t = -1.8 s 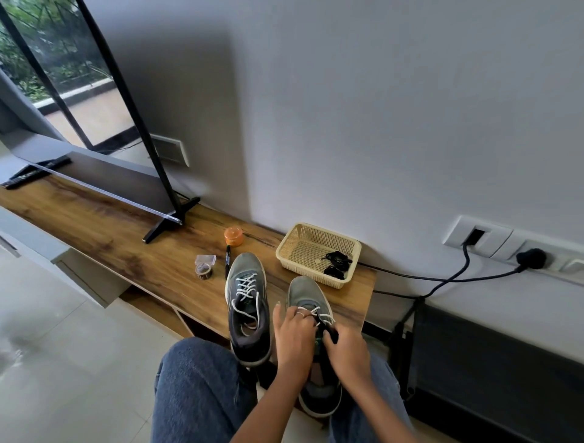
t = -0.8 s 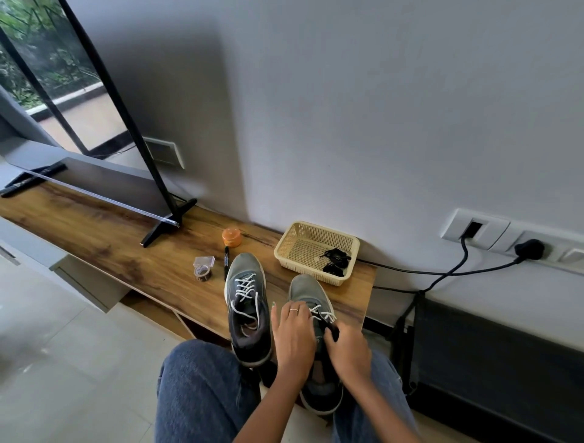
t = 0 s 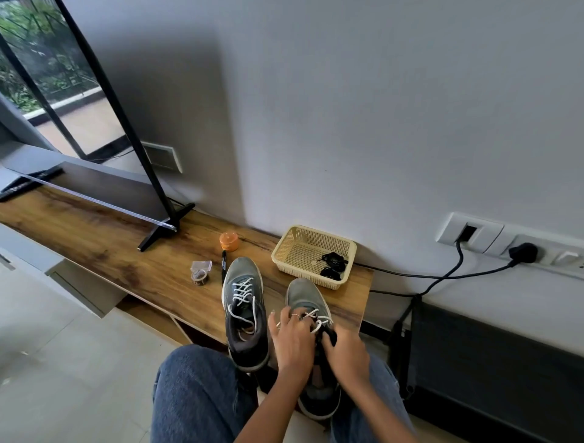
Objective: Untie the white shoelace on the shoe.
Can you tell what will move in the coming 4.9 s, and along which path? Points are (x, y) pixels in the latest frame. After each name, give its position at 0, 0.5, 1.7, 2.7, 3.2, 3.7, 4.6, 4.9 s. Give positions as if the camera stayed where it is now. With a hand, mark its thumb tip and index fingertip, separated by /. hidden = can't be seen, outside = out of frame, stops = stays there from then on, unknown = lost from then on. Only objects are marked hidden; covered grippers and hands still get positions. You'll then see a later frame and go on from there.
white shoelace: (318, 321) (319, 325) (303, 313) (303, 312) (325, 314) (306, 313) stops
left hand: (320, 351)/(316, 339) (313, 338)/(316, 335) (298, 336)/(293, 313) (298, 337)/(291, 314) (295, 342)/(293, 317) stops
right hand: (325, 329)/(325, 330) (326, 329)/(327, 330) (304, 320)/(304, 320) (306, 320)/(304, 317) (357, 310)/(354, 313) (308, 325)/(305, 321) (313, 315)/(308, 308) (308, 333)/(309, 331)

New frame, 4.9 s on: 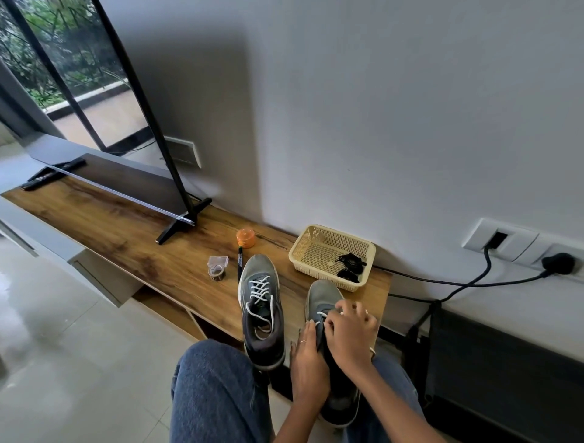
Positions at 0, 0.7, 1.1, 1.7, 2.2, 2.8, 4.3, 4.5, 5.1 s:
white shoelace: (324, 314) (336, 320) (340, 323) (348, 320) (350, 322) (348, 323) (331, 319) (348, 322) (335, 319)
left hand: (315, 344)/(310, 318) (319, 344)/(316, 319) (323, 329)/(320, 316) (328, 339)/(325, 322) (335, 342)/(334, 336) (329, 329)/(336, 312) (292, 312)/(292, 308) (336, 327)/(335, 313) (302, 309)/(299, 314)
right hand: (326, 335)/(327, 334) (350, 325)/(347, 329) (360, 317)/(356, 325) (371, 311)/(370, 318) (339, 340)/(341, 335) (350, 342)/(347, 334) (353, 344)/(351, 343) (352, 343)/(348, 332) (353, 343)/(350, 339)

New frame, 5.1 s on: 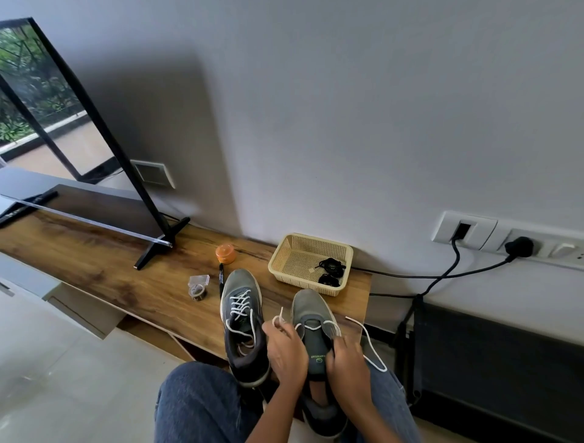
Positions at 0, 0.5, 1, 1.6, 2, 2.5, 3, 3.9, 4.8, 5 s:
white shoelace: (315, 326) (313, 327) (345, 322) (320, 322) (350, 322) (349, 324) (321, 322) (319, 322) (294, 329) (295, 329)
left hand: (281, 320)/(279, 325) (306, 339)/(292, 318) (300, 341)/(293, 319) (301, 341)/(296, 321) (296, 345)/(293, 322) (296, 344)/(292, 324) (294, 348)/(293, 324) (291, 348)/(290, 326) (290, 347)/(288, 328) (288, 346)/(286, 329)
right hand: (334, 347)/(332, 344) (315, 331)/(317, 325) (312, 321)/(310, 317) (337, 325)/(330, 321) (303, 321)/(301, 314) (307, 320)/(304, 320) (341, 321)/(338, 320) (340, 314)/(342, 310) (299, 329)/(299, 329) (306, 332)/(309, 335)

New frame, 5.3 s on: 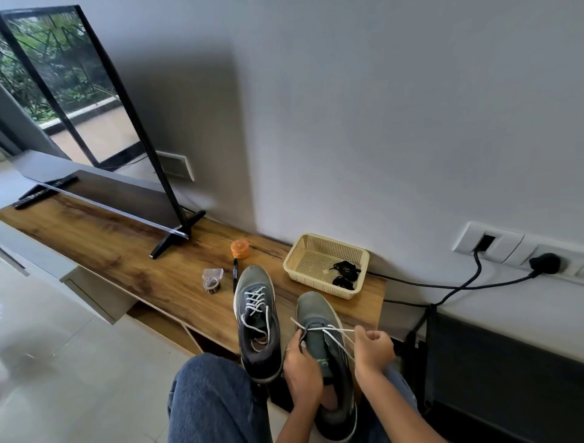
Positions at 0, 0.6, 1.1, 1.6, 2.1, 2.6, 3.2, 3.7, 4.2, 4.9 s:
white shoelace: (333, 332) (356, 343) (331, 330) (331, 328) (336, 331) (338, 328) (330, 319) (324, 313) (300, 290) (324, 325)
left hand: (300, 345)/(299, 330) (304, 346)/(301, 328) (298, 347)/(296, 331) (313, 343)/(308, 322) (318, 329)/(324, 324) (312, 321)/(319, 322) (288, 288)/(290, 282) (300, 251)/(302, 250) (265, 209)/(268, 202) (319, 330)/(313, 319)
right hand: (357, 333)/(360, 337) (312, 325)/(308, 322) (343, 324)/(343, 331) (350, 322)/(343, 319) (328, 351)/(333, 335) (337, 348)/(337, 342) (333, 403)/(336, 381) (331, 351)/(337, 344) (347, 351)/(339, 345) (335, 352)/(336, 348)

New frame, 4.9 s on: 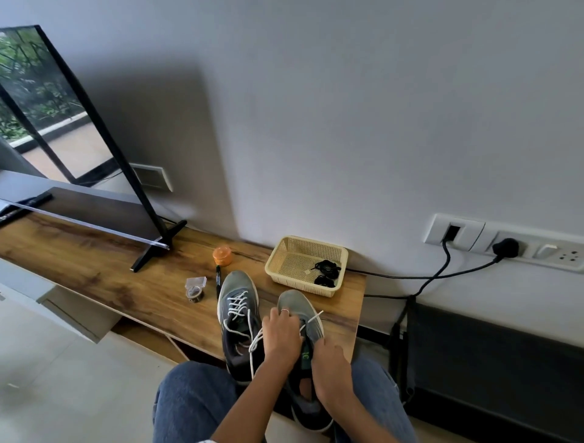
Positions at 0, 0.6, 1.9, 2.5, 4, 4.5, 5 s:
white shoelace: (306, 323) (297, 340) (256, 365) (268, 396) (286, 391) (282, 387) (210, 379)
left hand: (301, 329)/(295, 319) (288, 333)/(284, 321) (240, 278)/(244, 279) (295, 339)/(300, 332) (301, 382)/(306, 375) (299, 377)/(302, 375) (299, 389)/(288, 368)
right hand: (317, 349)/(318, 345) (323, 347)/(319, 341) (336, 335)/(339, 349) (310, 339)/(308, 336) (304, 405)/(301, 394) (310, 372)/(308, 378) (308, 354)/(305, 352)

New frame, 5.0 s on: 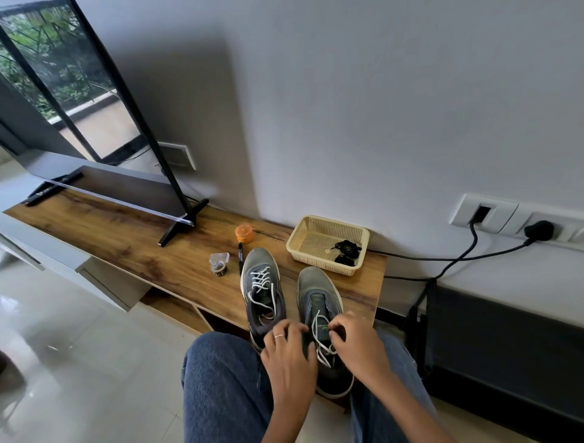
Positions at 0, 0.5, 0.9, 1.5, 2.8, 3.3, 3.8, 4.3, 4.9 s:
grey sneaker: (323, 331) (320, 328) (320, 328) (282, 302) (272, 298) stops
grey sneaker: (264, 299) (261, 294) (264, 296) (245, 290) (329, 339) (331, 337) stops
white shoelace: (260, 284) (260, 284) (260, 284) (260, 284) (329, 315) (329, 314) (331, 311) stops
left hand: (321, 358)/(311, 338) (280, 328)/(274, 319) (266, 324)/(268, 320) (250, 325)/(250, 314) (340, 357)/(329, 351) (317, 325)/(319, 333) (323, 323)/(322, 302) (331, 327)/(332, 332) (337, 337)/(335, 321)
right hand: (330, 326)/(327, 324) (337, 355)/(331, 310) (337, 363)/(325, 311) (287, 315)/(289, 286) (335, 331)/(344, 329) (354, 309)/(348, 325) (347, 316)/(342, 309) (342, 325)/(342, 322) (345, 328)/(346, 333)

